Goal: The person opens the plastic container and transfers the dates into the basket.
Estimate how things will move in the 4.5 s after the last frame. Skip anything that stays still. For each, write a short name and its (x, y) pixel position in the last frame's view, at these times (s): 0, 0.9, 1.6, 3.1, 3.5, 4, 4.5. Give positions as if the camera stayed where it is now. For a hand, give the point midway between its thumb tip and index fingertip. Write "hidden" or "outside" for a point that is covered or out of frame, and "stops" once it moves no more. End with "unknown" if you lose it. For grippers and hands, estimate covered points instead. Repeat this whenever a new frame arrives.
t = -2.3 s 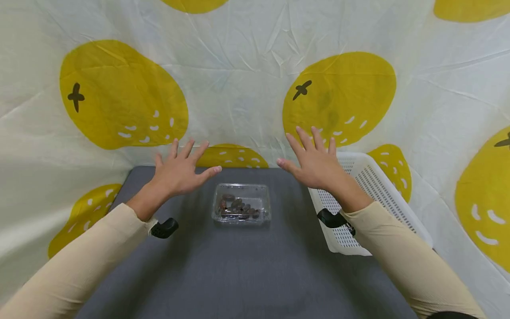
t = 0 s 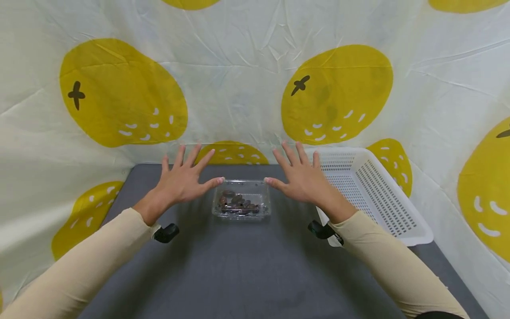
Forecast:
right hand: (276, 164) (266, 174) (258, 183) unknown

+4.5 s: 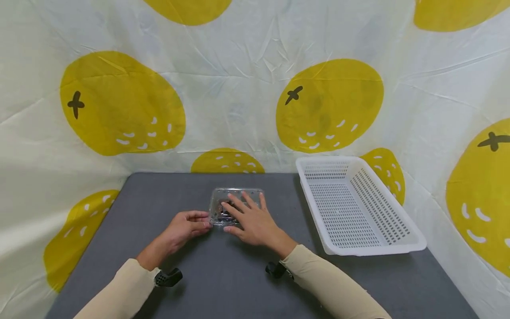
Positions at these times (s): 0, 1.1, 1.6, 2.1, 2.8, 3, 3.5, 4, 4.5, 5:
right hand: (227, 216) (216, 222) (217, 222) (217, 223) (223, 220) (224, 218) (220, 216) (218, 216) (230, 213) (246, 211)

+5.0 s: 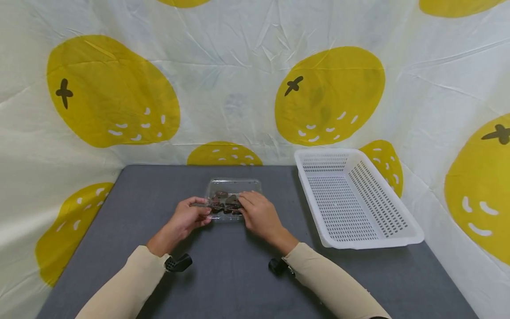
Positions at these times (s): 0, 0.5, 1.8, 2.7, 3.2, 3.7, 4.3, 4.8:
right hand: (243, 205) (249, 205) (255, 184) (262, 169) (266, 163) (268, 161) (269, 158) (266, 168)

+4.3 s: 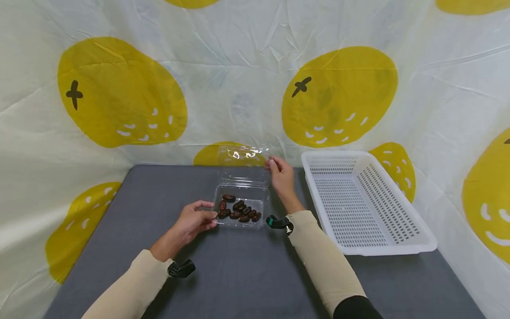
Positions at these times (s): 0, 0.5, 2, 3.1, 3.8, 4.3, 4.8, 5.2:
right hand: (275, 160) (272, 169) (267, 183) (267, 182) (255, 185) (243, 191) (234, 200) (228, 206)

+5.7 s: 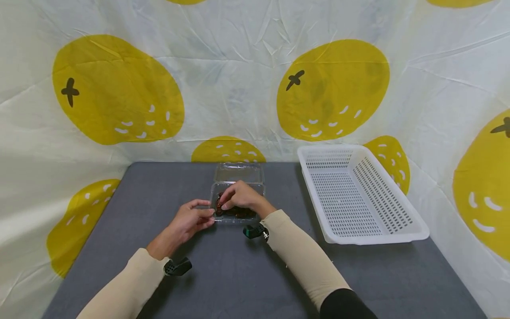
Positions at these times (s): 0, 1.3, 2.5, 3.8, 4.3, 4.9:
dark brown date: (221, 211) (220, 208) (225, 199) (248, 186) (260, 182) (279, 176)
right hand: (225, 207) (224, 210) (232, 200) (254, 187) (267, 183) (287, 178)

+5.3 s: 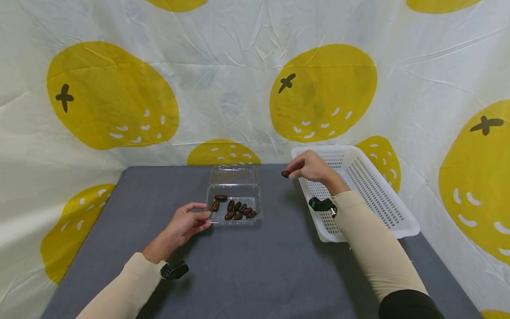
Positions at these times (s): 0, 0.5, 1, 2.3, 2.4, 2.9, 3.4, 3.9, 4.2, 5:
dark brown date: (286, 174) (297, 169) (305, 169) (313, 180) (313, 181) (313, 185) (313, 186) stops
right hand: (293, 175) (305, 170) (312, 170) (321, 181) (322, 182) (322, 186) (321, 188) (320, 180) (315, 173) (304, 169)

